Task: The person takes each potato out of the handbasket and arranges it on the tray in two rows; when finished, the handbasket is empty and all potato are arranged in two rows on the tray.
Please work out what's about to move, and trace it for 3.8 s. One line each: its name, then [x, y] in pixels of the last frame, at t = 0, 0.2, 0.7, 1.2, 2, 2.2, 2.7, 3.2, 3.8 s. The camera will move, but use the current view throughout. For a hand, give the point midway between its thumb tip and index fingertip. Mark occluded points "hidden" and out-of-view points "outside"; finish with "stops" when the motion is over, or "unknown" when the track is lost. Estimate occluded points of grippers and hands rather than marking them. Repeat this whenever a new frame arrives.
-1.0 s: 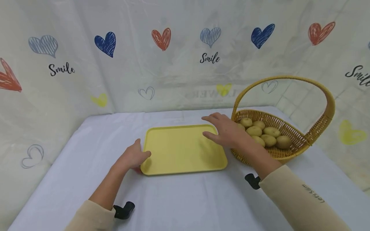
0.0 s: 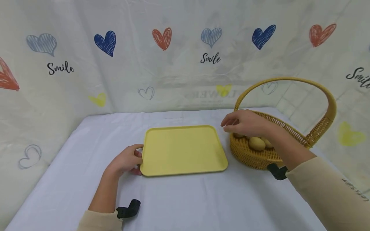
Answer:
right hand: [228, 129] [232, 129] [243, 129] [251, 129] [256, 139] [256, 139] [258, 140] [257, 144] [255, 140]

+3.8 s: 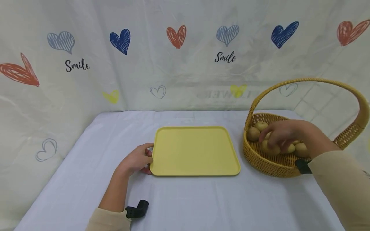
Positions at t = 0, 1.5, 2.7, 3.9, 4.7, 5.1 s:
oval yellow potato: [271, 147] [264, 128] [234, 124] [203, 123] [188, 127] [181, 128]
right hand: [271, 145] [265, 124] [234, 121] [204, 120] [190, 125] [183, 126]

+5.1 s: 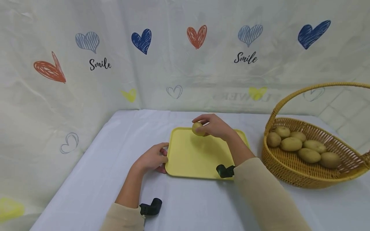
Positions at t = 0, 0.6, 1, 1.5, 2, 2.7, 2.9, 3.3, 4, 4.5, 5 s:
oval yellow potato: [198, 129] [191, 131] [188, 133] [183, 132] [182, 133] stops
right hand: [200, 127] [192, 129] [189, 130] [186, 130] [184, 131] [184, 132] [184, 132] [185, 131] [187, 128] [191, 125] [198, 124]

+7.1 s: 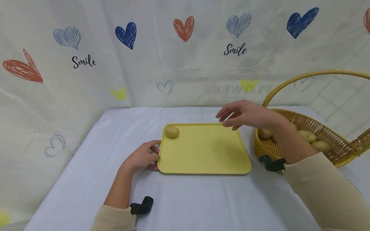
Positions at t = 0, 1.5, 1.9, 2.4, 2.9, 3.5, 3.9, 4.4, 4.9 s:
right hand: [225, 122] [262, 127] [269, 123] [276, 120] [280, 124] [286, 132] [287, 135] [288, 134] [287, 130]

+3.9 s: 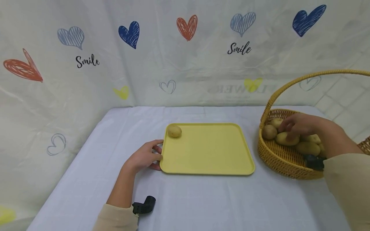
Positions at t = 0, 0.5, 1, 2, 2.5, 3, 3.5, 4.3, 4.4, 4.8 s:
oblong yellow potato: [287, 139] [289, 137] [290, 132] [286, 125] [284, 125] [275, 126] [264, 127] [246, 128] [243, 127] [234, 126]
right hand: [291, 135] [293, 135] [293, 130] [289, 119] [287, 119] [280, 122] [269, 124] [251, 125] [248, 124] [239, 123]

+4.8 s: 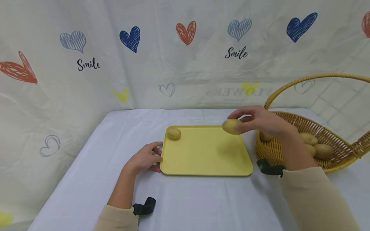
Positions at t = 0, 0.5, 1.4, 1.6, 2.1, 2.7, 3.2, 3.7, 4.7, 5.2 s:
oblong yellow potato: [232, 126] [223, 127] [207, 127] [205, 127] [199, 129] [195, 132] stops
right hand: [237, 124] [226, 126] [210, 125] [208, 125] [202, 128] [198, 130] [196, 131] [195, 130] [200, 129] [202, 126]

